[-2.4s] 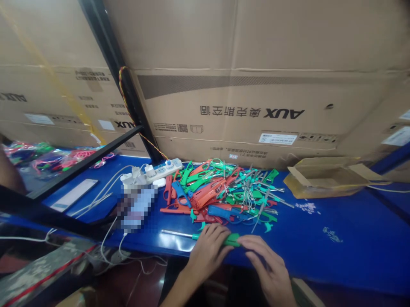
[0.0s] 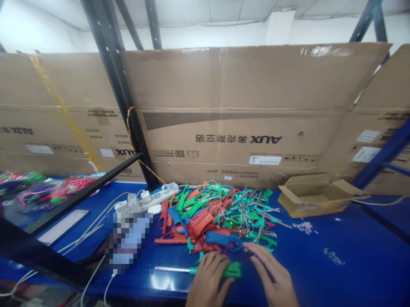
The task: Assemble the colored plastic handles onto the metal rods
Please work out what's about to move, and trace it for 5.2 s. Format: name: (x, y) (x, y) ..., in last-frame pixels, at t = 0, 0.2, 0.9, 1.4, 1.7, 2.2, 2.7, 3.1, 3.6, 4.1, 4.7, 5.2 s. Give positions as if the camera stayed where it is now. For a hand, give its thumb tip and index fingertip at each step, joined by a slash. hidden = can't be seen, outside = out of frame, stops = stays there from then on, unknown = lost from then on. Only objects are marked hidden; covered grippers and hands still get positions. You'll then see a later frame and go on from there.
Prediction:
green long-nozzle lighter: (223, 270) (223, 269) (223, 270) (223, 270) (224, 270) (223, 269) (224, 271) (226, 274) (212, 272) (209, 271) (209, 256) (217, 250)
small screwdriver with dark red handle: hidden hidden hidden hidden hidden hidden hidden hidden (270, 277) (252, 266) hidden hidden
left hand: (231, 278)/(233, 264) (231, 278)/(233, 263) (232, 277)/(233, 263) (232, 278)/(233, 263) (233, 278)/(234, 263) (232, 278)/(234, 264) (232, 278)/(234, 263) (235, 283)/(236, 266) (212, 270)/(218, 259) outside (217, 299)/(219, 305) (225, 289)/(221, 301)
right hand: (253, 259)/(245, 249) (252, 258)/(245, 251) (250, 262)/(239, 250) (244, 261)/(240, 257) (236, 256)/(238, 254) (249, 261)/(239, 245) (238, 265)/(237, 258) (239, 257)/(240, 264) (230, 265)/(229, 267) (216, 278)/(212, 263) (214, 270)/(213, 260) (223, 260)/(224, 262)

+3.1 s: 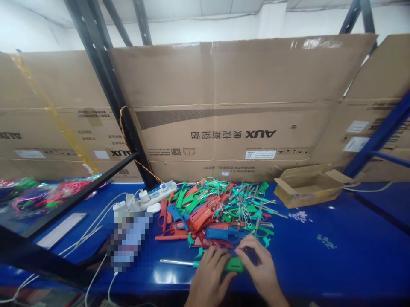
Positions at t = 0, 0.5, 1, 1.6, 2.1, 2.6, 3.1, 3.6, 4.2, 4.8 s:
green long-nozzle lighter: (225, 265) (212, 265) (210, 263) (209, 250) (216, 244) (218, 245) (226, 244) (230, 250) (227, 244) (228, 242)
small screwdriver with dark red handle: hidden (267, 265) (250, 256) hidden hidden hidden hidden hidden hidden hidden
left hand: (235, 273)/(235, 257) (212, 262)/(218, 252) outside/(221, 300) (217, 288)/(220, 294) (225, 278)/(222, 290) (222, 268)/(222, 287) (221, 265)/(222, 285) stops
right hand: (237, 248)/(238, 255) (230, 257)/(228, 258) (217, 270)/(212, 256) (214, 262)/(213, 253) (222, 252)/(223, 254) (222, 254)/(223, 249) (229, 248)/(227, 246) (229, 255)/(233, 260) (232, 251)/(228, 255) (233, 249)/(228, 253)

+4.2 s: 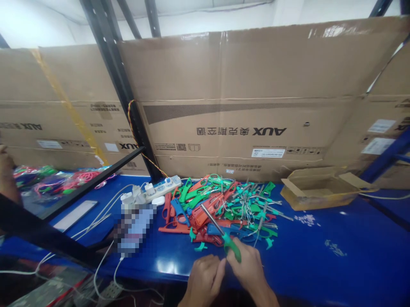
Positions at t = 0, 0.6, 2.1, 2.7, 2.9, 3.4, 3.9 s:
green long-nozzle lighter: (228, 240) (228, 239) (211, 248) (210, 247) stops
left hand: (221, 260)/(222, 278) (221, 260)/(222, 278) (211, 245)/(213, 242) (212, 243)/(215, 242) (212, 244)/(215, 241) (212, 243)/(216, 239) (210, 243)/(206, 238)
right hand: (233, 248)/(229, 251) (233, 246)/(228, 249) (219, 251)/(220, 249) (217, 250)/(219, 251) (219, 249)/(218, 253) (218, 249)/(217, 253) (214, 252)/(221, 242)

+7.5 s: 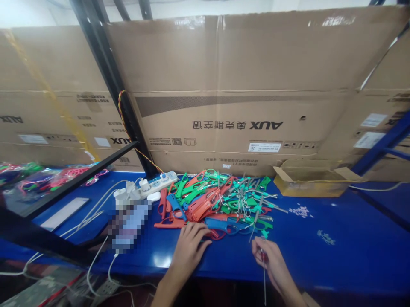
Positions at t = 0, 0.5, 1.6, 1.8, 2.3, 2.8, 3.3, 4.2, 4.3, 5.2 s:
red plastic handle shell: (172, 225) (174, 224) (228, 247) (229, 248) (226, 248) (226, 248) (226, 248) (226, 248) (226, 248) (220, 248)
metal rod with green collar and wires: hidden hidden hidden hidden (242, 193) (245, 181) (199, 225) (185, 242) (182, 246) (192, 245)
small screwdriver with dark red handle: (264, 269) (262, 268) (267, 270) (265, 271) (269, 274) (271, 271) (251, 257) (214, 254) (216, 258) (251, 253)
left hand: (208, 238)/(210, 232) (174, 226)/(179, 220) (221, 242)/(227, 245) (221, 242)/(227, 239) (244, 195)/(240, 192) (240, 183)/(239, 193) (201, 241)/(213, 251) (200, 280)/(203, 266) (199, 266)/(208, 250) (200, 247)/(206, 244)
right hand: (254, 235)/(253, 254) (253, 234)/(252, 253) (255, 234)/(251, 250) (254, 236)/(252, 255) (258, 237)/(260, 260) (261, 237)/(258, 257) (237, 247)/(231, 247) (204, 255)/(202, 257) (205, 258)/(203, 257) (227, 249)/(226, 245)

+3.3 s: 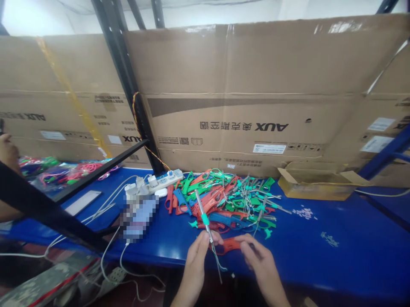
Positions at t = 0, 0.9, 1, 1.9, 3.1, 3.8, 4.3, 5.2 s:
metal rod with green collar and wires: (205, 219) (192, 234) (190, 237) (197, 239) (191, 238) (192, 238) (194, 238) (197, 240)
small screwdriver with dark red handle: (254, 252) (218, 247) (221, 251) (254, 250) (245, 249) (243, 249) (250, 251) (252, 252)
left hand: (207, 233)/(217, 243) (206, 269)/(209, 256) (205, 256)/(214, 242) (205, 240)/(210, 239) (204, 238)/(206, 239) (200, 237)/(200, 245) (208, 240)/(210, 237) (207, 241)/(211, 239)
right hand: (241, 241)/(235, 242) (209, 247)/(208, 249) (210, 250)/(208, 250) (231, 244)/(230, 241) (223, 247)/(222, 245) (222, 249)/(220, 249) (231, 247)/(227, 247) (231, 244)/(229, 247)

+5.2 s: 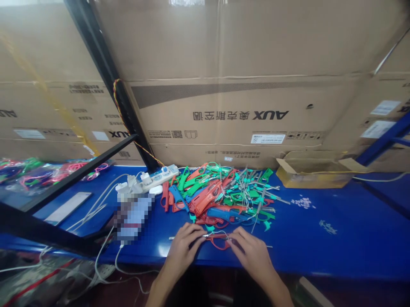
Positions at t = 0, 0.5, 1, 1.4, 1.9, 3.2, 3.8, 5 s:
red plastic handle shell: (224, 241) (225, 241) (224, 241) (224, 240) (224, 239) (230, 237) (233, 239) (233, 238)
small screwdriver with dark red handle: (252, 246) (252, 246) (252, 246) (251, 246) (251, 247) (255, 253) stops
left hand: (206, 237)/(210, 235) (209, 238)/(214, 237) (206, 236)/(211, 237) (206, 236)/(210, 235) (206, 234)/(210, 232) (214, 239)/(215, 231) (220, 237)/(222, 238) (222, 232)/(222, 236)
right hand: (230, 239)/(228, 241) (231, 240)/(228, 241) (231, 240)/(228, 243) (232, 241)/(227, 243) (232, 242)/(229, 246) (231, 249)/(231, 241) stops

